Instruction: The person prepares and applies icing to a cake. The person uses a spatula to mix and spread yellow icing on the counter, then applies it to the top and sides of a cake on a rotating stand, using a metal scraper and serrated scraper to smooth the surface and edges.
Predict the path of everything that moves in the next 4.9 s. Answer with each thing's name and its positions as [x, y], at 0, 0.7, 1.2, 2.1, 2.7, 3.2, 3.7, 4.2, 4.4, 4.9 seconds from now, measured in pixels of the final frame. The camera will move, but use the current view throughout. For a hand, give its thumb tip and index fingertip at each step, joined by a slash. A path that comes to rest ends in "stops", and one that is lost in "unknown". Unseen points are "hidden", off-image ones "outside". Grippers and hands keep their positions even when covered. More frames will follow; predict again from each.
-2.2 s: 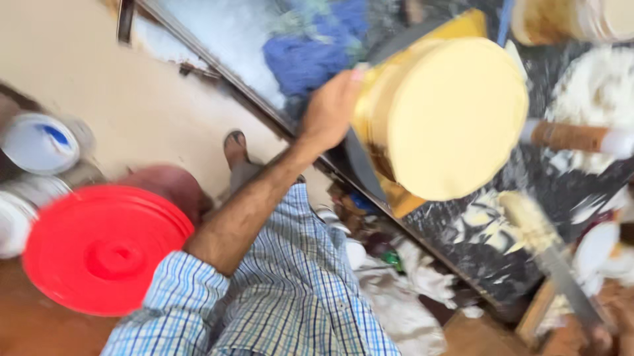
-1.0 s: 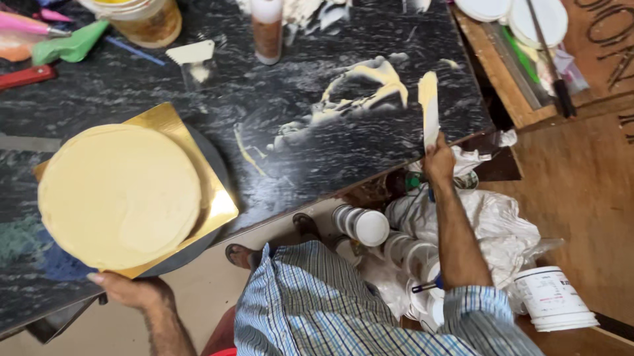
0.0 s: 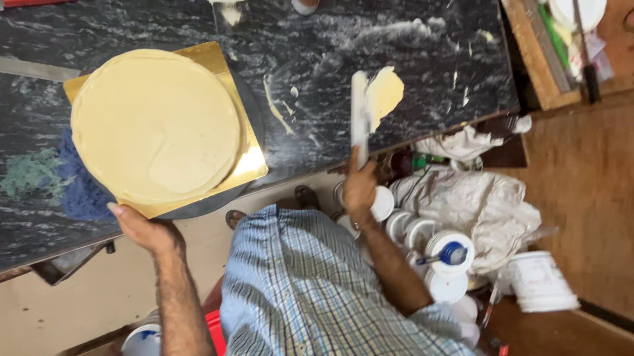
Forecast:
yellow iced cake on gold board: [157, 127] [175, 119] [164, 115] [187, 118] [170, 127] [157, 134] [184, 123] [177, 121] stops
dark round cake turntable: [176, 138] [193, 125] [176, 126] [193, 126] [176, 132] [161, 142] [189, 137] [196, 130] stops
icing spatula with blue handle: [360, 133] [414, 99] [374, 143] [125, 136] [109, 140] [220, 179] [430, 112] [366, 116] [413, 102] [327, 126]
left hand: [113, 210]/[127, 184] [147, 213]/[144, 186] [135, 191]/[124, 180] [216, 185]/[215, 175] [199, 186]/[181, 175] [154, 171]/[141, 156] [208, 185]/[157, 155] [335, 188]/[315, 163] [329, 157]/[331, 123] [248, 196]/[229, 186]
right hand: [351, 166]/[365, 151] [440, 135]/[433, 121] [391, 159]/[380, 149] [114, 133]/[113, 134] [101, 145]/[105, 147] [231, 179]/[217, 183] [435, 143]/[431, 140] [386, 160]/[380, 131] [431, 142]/[432, 122] [348, 157]/[347, 133]

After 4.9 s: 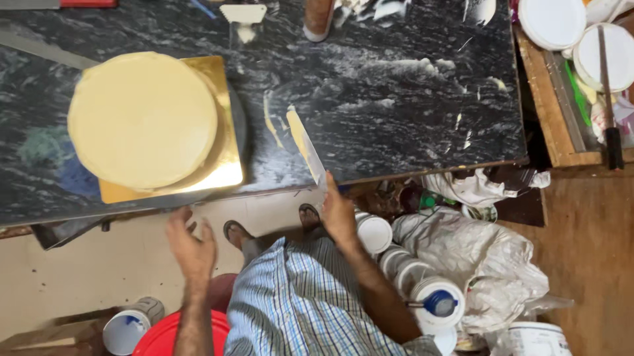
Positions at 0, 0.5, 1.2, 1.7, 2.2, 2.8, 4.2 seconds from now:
yellow iced cake on gold board: [145, 121] [167, 116] [123, 119] [164, 105] [191, 110] [222, 99] [171, 104]
dark round cake turntable: [166, 133] [173, 132] [143, 133] [166, 127] [179, 128] [207, 112] [165, 125]
icing spatula with blue handle: [312, 160] [344, 156] [396, 147] [396, 137] [202, 122] [170, 142] [321, 106]
left hand: [205, 220]/[187, 205] [122, 177]/[137, 168] [105, 201]/[111, 185] [137, 188]/[168, 167] [201, 176]/[194, 157] [212, 164]/[208, 148] [133, 146]/[137, 140]
right hand: [330, 195]/[332, 171] [324, 199]/[341, 173] [417, 169]/[416, 152] [401, 185]/[396, 176] [223, 129]/[195, 114] [164, 134]/[158, 140] [378, 142]/[356, 114]

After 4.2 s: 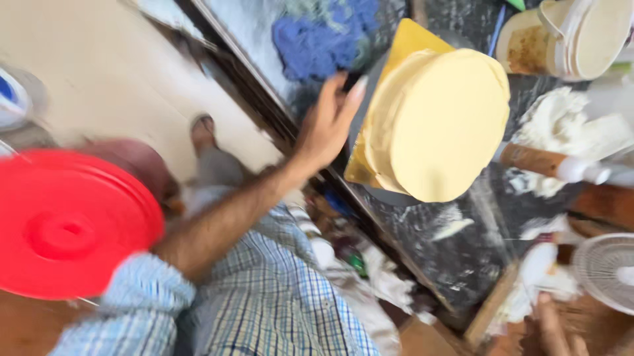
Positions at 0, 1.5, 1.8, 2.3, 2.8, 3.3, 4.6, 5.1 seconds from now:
yellow iced cake on gold board: [443, 124] [444, 102] [450, 104] [457, 105] [450, 104] [440, 107] [442, 101] [438, 115]
dark round cake turntable: [411, 124] [425, 113] [427, 115] [434, 113] [432, 115] [421, 117] [424, 108] [425, 122]
icing spatula with blue handle: [500, 242] [471, 176] [507, 172] [493, 176] [488, 185] [487, 185] [474, 176] [430, 207]
left hand: [357, 94]/[344, 77] [327, 170]/[347, 118] [325, 168]/[350, 119] [337, 131]/[341, 119] [360, 31]/[357, 38] [355, 79]/[356, 87] [329, 242]/[368, 204] [333, 167]/[343, 130]
right hand: [524, 323]/[540, 296] [435, 231]/[451, 206] [467, 225]/[485, 204] [452, 234]/[470, 210] [448, 240]/[466, 219] [450, 239]/[467, 218] [431, 232]/[453, 210] [393, 258]/[417, 224]

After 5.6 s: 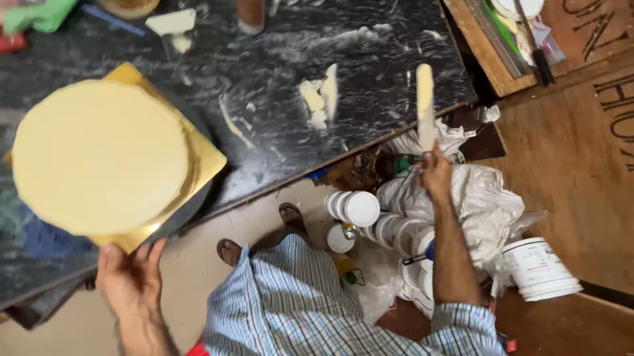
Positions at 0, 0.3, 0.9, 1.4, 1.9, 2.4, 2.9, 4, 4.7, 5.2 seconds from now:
yellow iced cake on gold board: [104, 158] [103, 164] [68, 157] [86, 151] [89, 155] [99, 165] [114, 153] [125, 155] [129, 160] [128, 161]
dark round cake turntable: [134, 166] [132, 167] [102, 160] [109, 158] [114, 162] [110, 159] [126, 159] [133, 165] stops
icing spatula with blue handle: [426, 119] [335, 116] [394, 51] [310, 175] [366, 100] [373, 116] stops
small rectangular metal scraper: [179, 44] [179, 44] [179, 44] [179, 44] [179, 44] [189, 40] [195, 36] [187, 161] [192, 157] [197, 156]
left hand: [107, 245]/[113, 227] [124, 240]/[129, 222] [96, 249]/[95, 233] [88, 242]/[94, 224] [84, 245]/[91, 229] [89, 245]/[98, 229] [75, 233]/[84, 218] [147, 270]/[122, 242] [189, 268]/[175, 231] [205, 274]/[189, 233]
right hand: [427, 153]/[433, 141] [369, 149]/[376, 133] [404, 84]/[411, 70] [346, 192]/[336, 173] [354, 141]/[355, 116] [215, 62]/[204, 26] [211, 43]/[212, 24] [217, 171]/[198, 166] [216, 169]/[206, 163] [223, 168]/[211, 161]

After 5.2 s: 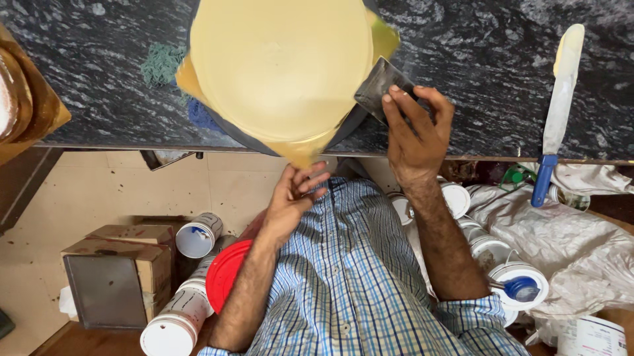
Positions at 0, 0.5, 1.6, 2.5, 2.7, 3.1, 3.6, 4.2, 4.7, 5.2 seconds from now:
yellow iced cake on gold board: [281, 57] [283, 56] [283, 55] [282, 55] [284, 51] [281, 48] [279, 49] [276, 51] [278, 40] [275, 57]
dark round cake turntable: [285, 67] [288, 66] [288, 66] [293, 67] [296, 63] [294, 61] [294, 62] [291, 64] [287, 52] [281, 55]
small rectangular metal scraper: [383, 89] [385, 93] [392, 89] [400, 89] [401, 90] [404, 89] [404, 93] [396, 106] [478, 90] hidden
left hand: [309, 204]/[308, 158] [290, 192]/[272, 151] [280, 186]/[262, 148] [270, 179]/[241, 139] [302, 189]/[288, 151] [272, 175]/[245, 137] [275, 177]/[251, 137] [323, 204]/[323, 155] [242, 138]/[246, 130] [234, 131]/[250, 122]
right hand: [390, 111]/[386, 99] [389, 111]/[386, 99] [391, 120]/[387, 97] [386, 122]/[387, 101] [388, 123]/[387, 100] [387, 125]/[387, 104] [383, 129]/[385, 105] [377, 132]/[378, 109] [458, 110]/[464, 107] outside

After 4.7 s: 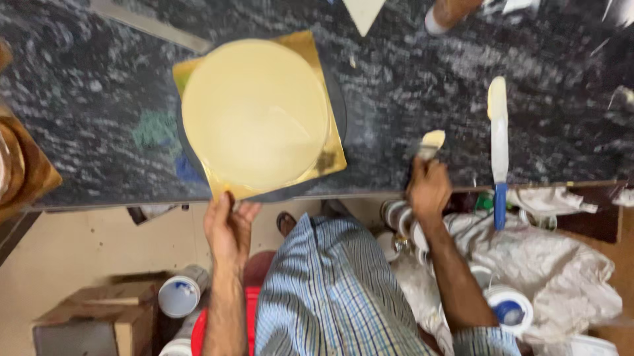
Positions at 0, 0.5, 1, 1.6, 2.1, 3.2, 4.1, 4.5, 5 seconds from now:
yellow iced cake on gold board: [256, 115] [253, 126] [256, 121] [260, 132] [270, 120] [277, 114] [272, 115] [277, 112] [283, 107]
dark round cake turntable: [263, 124] [259, 124] [263, 122] [267, 141] [279, 131] [298, 128] [293, 129] [297, 126] [294, 117]
white triangular serrated scraper: [364, 12] [364, 12] [368, 14] [396, 158] [398, 132] [367, 155] [367, 159] [370, 160] [405, 164]
left hand: [225, 201]/[229, 192] [218, 194]/[232, 183] [210, 185]/[225, 175] [192, 176]/[210, 170] [285, 219]/[276, 204] [301, 232]/[285, 192] [290, 226]/[270, 183] [301, 232]/[288, 188] [276, 222]/[263, 185]
right hand: [418, 162]/[423, 159] [378, 11]/outside [373, 33]/[391, 14] [424, 154]/[418, 145] [421, 160]/[426, 149] [387, 186]/[395, 177] [388, 190]/[396, 181] [390, 190]/[398, 181] [430, 189]/[433, 191]

